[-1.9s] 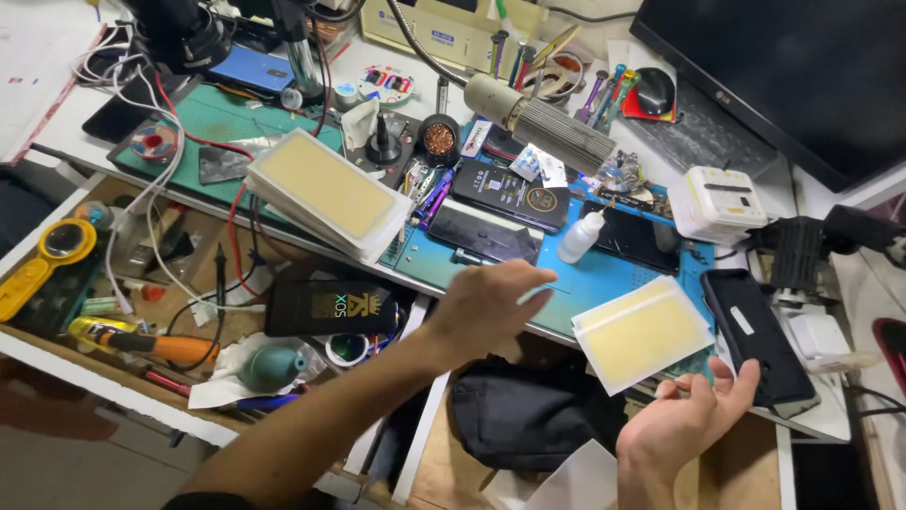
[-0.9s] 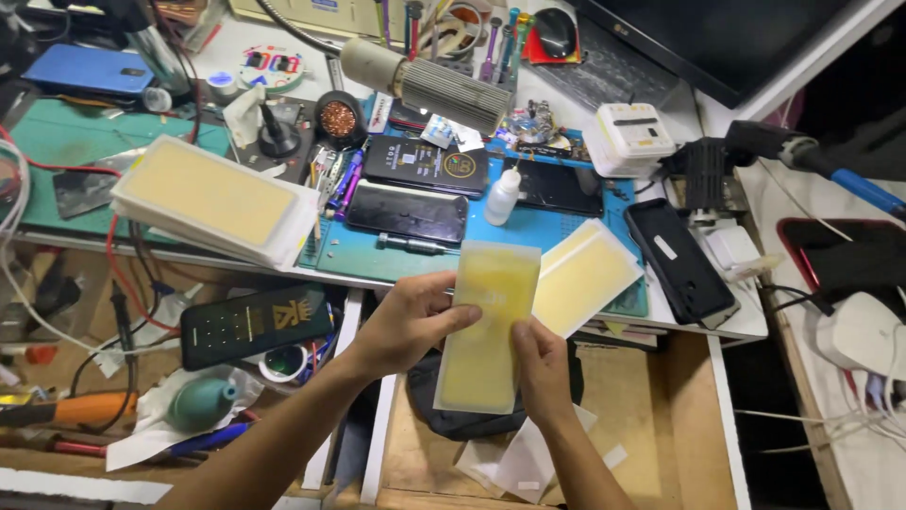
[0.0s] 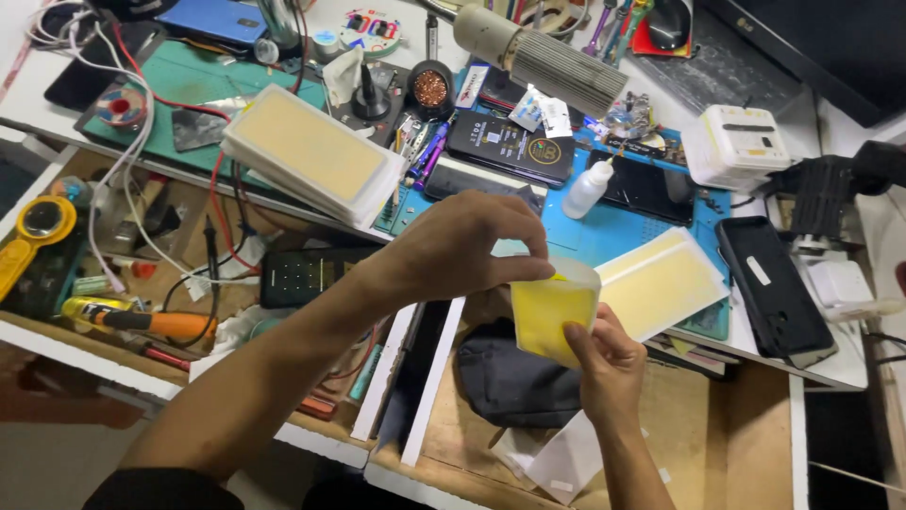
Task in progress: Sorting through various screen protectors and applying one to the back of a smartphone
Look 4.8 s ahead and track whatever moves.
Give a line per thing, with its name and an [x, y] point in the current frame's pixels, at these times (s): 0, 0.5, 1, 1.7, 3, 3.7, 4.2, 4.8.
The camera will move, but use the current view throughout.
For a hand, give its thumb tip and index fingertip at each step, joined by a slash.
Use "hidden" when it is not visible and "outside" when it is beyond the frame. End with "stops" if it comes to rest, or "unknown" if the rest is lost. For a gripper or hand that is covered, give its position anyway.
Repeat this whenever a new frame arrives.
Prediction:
yellow 9D screen protector: [552, 316] [550, 260] [365, 184] [542, 341] [335, 276] [328, 279] [392, 233] [489, 249]
white sleeve of the yellow protector: [553, 316] [541, 335] [537, 346] [585, 309] [582, 322] [581, 316] [535, 347] [527, 347]
left hand: [547, 272]/[539, 263] [546, 196]/[556, 192] [332, 217]/[356, 200] [512, 358]/[522, 337] [320, 299]/[355, 276] [326, 297]/[345, 285] [347, 253]/[369, 229] [460, 262]/[465, 257]
right hand: [568, 325]/[564, 334] [564, 330]/[551, 325] [558, 346]/[547, 340] [579, 338]/[574, 323] [604, 324]/[592, 320] [601, 315]/[593, 317] [543, 342]/[540, 345] [544, 338]/[530, 328]

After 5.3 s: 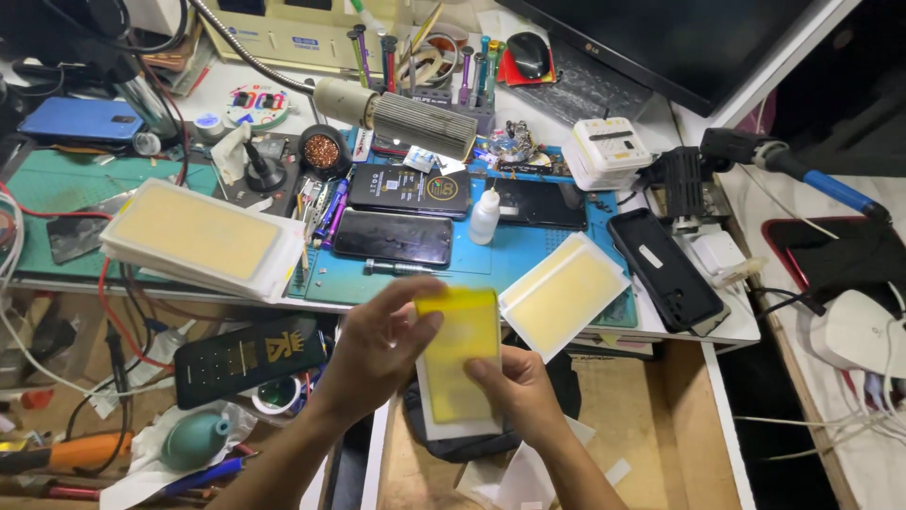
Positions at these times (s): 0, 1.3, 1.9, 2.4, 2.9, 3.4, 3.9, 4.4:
yellow 9D screen protector: [462, 356] [575, 293] [575, 293] hidden hidden hidden hidden hidden
white sleeve of the yellow protector: [460, 368] [575, 293] [575, 293] hidden hidden hidden hidden hidden
stack of sleeved yellow protectors: [194, 232] [217, 240] [204, 246] [568, 300] [580, 278] [571, 291] stops
stack of orange protectors marked Y91: hidden hidden [164, 265] [164, 265] [164, 265] [194, 249] [191, 220] [187, 267]
left hand: [438, 318]/[446, 296] [186, 274]/[248, 199] [214, 288]/[252, 212] [586, 346]/[553, 265] [600, 344]/[574, 261] [197, 287]/[259, 193] [190, 269]/[229, 183] [219, 317]/[242, 225]
right hand: [472, 364]/[457, 363] [590, 324]/[618, 292] [580, 321]/[605, 292] [634, 330]/[674, 313] [634, 302]/[669, 302] [610, 315]/[649, 296] [619, 326]/[657, 298] [576, 337]/[583, 306]

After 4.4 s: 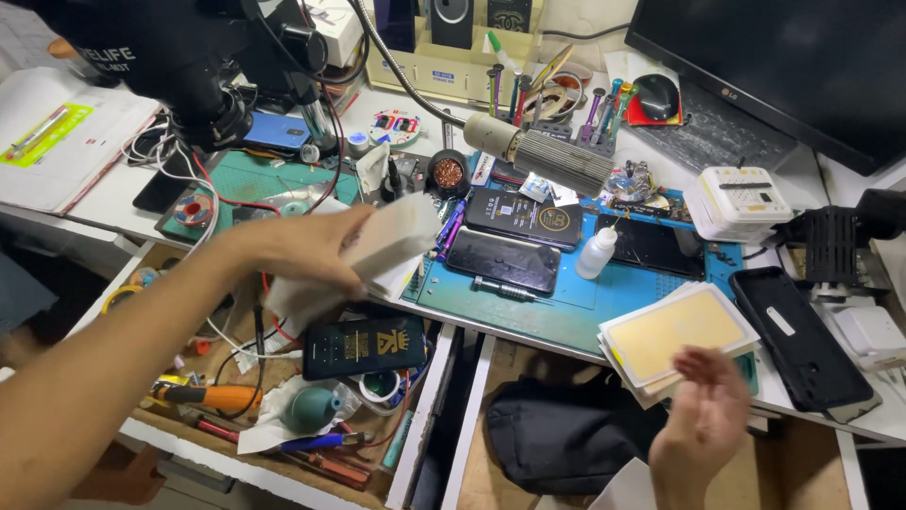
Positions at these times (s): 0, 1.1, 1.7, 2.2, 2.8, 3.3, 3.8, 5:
stack of orange protectors marked Y91: [354, 258] [463, 367] [703, 331] [705, 330] [680, 325] stops
bunch of clear protectors in white sleeves: [371, 266] [557, 374] [506, 369] [534, 352] [534, 368] [570, 374] [554, 440] [601, 438]
clear screen protector with red tab: hidden hidden hidden hidden [503, 360] [505, 356] [446, 262] [563, 401]
plain white protector sleeve: hidden hidden hidden hidden [503, 360] [505, 356] [446, 262] [569, 409]
left hand: [362, 303]/[383, 229] [465, 365]/[499, 332] [700, 374]/[686, 308] [733, 384]/[730, 289] [493, 380]/[489, 366] [493, 373]/[500, 347] [434, 282]/[436, 278] [557, 376]/[567, 382]
right hand: [684, 383]/[695, 352] [583, 424]/[534, 382] [524, 413]/[508, 435] [556, 410]/[534, 385] [578, 402]/[538, 385] [553, 404]/[550, 365] [567, 447]/[574, 424] [553, 442]/[541, 404]

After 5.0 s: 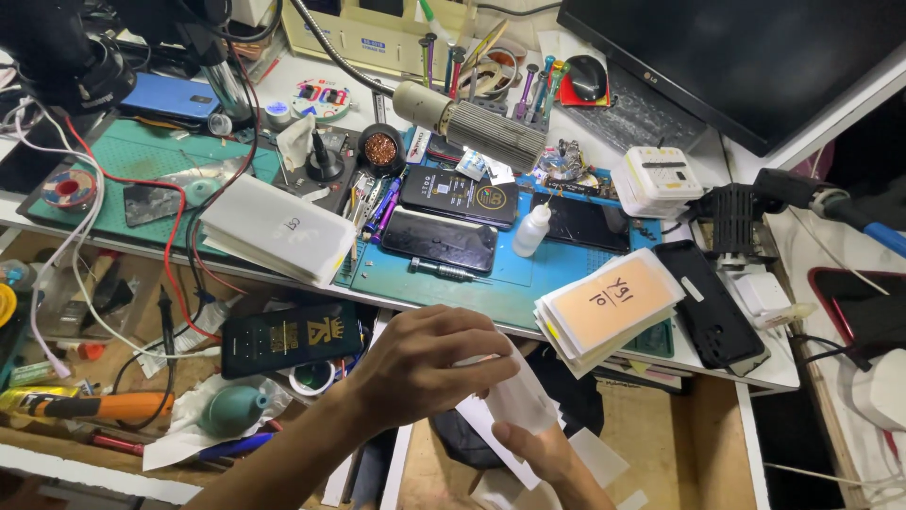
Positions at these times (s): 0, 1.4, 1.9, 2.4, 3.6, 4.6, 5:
bunch of clear protectors in white sleeves: [488, 432] [488, 432] [488, 432] [488, 432] [489, 398] [621, 346] [508, 351]
clear screen protector with red tab: [507, 382] [486, 301] [502, 266] [503, 340] [427, 369] [434, 393] [532, 462]
plain white protector sleeve: [512, 390] [491, 427] [488, 417] [488, 421] [427, 372] [434, 393] [532, 462]
left hand: [501, 359]/[511, 364] [457, 261]/[468, 246] [460, 212]/[483, 190] [480, 281]/[493, 273] [416, 327]/[421, 314] [408, 333]/[415, 318] [456, 326]/[484, 328]
right hand: [497, 422]/[485, 386] [474, 430]/[440, 397] [471, 418]/[442, 388] [492, 402]/[469, 386] [497, 449]/[513, 388] [631, 372]/[657, 323] [535, 366]/[580, 326]

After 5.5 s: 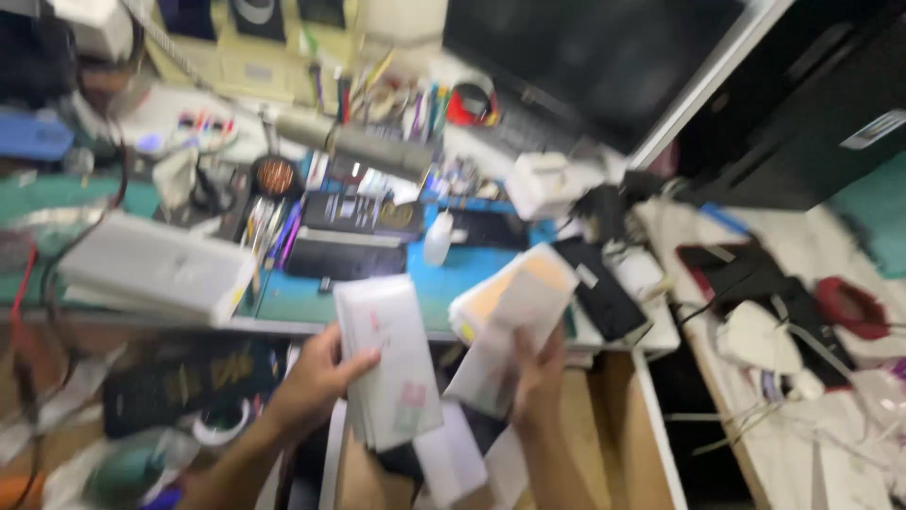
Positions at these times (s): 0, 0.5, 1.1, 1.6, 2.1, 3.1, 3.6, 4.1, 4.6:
bunch of clear protectors in white sleeves: [388, 361] [410, 461] [410, 438] [410, 438] [410, 438] [389, 420] [347, 326] [329, 314] [330, 308]
plain white protector sleeve: [450, 453] [450, 453] [450, 453] [450, 453] [450, 453] [450, 453] [450, 453] [416, 468] [419, 478]
white protector packet with pink and green stickers: [510, 333] [479, 349] [454, 369] [432, 361] [445, 348] [504, 429] [410, 428] [350, 427] [349, 411]
left hand: [376, 354]/[378, 337] [414, 421]/[428, 403] [434, 365]/[432, 371] [418, 359]/[424, 357] [435, 391]/[428, 335] [399, 428]/[398, 399] [355, 340]/[353, 317] [329, 323]/[344, 305] [328, 320]/[341, 297]
right hand: [522, 329]/[541, 304] [472, 358]/[465, 357] [443, 392]/[463, 340] [442, 390]/[477, 319] [473, 364]/[471, 345] [522, 431]/[520, 437] [426, 439]/[440, 430] [439, 453]/[432, 450] [453, 459]/[467, 464]

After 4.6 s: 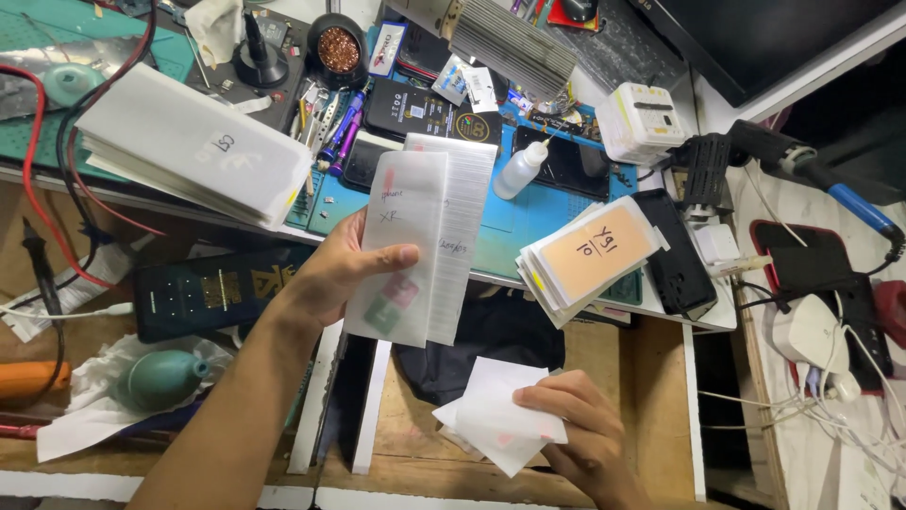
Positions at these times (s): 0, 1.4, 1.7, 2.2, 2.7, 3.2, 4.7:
bunch of clear protectors in white sleeves: [418, 244] [465, 277] [464, 273] [441, 243] [415, 241] [413, 237] [388, 231]
plain white protector sleeve: [495, 439] [520, 429] stops
dark screen protector in translucent sleeve: hidden [553, 278] [553, 275] [614, 264] [599, 304] [547, 375] [545, 331]
left hand: [415, 257]/[420, 228] [455, 294]/[462, 268] [454, 280]/[458, 259] [417, 240]/[428, 220] [404, 232]/[414, 208] [402, 230]/[411, 200] [369, 233]/[379, 182]
right hand: [540, 430]/[544, 432] [531, 310]/[538, 289] [549, 300]/[533, 310] [600, 289]/[592, 275] [576, 326]/[587, 324] [579, 352]/[580, 340] [546, 358]/[549, 359]

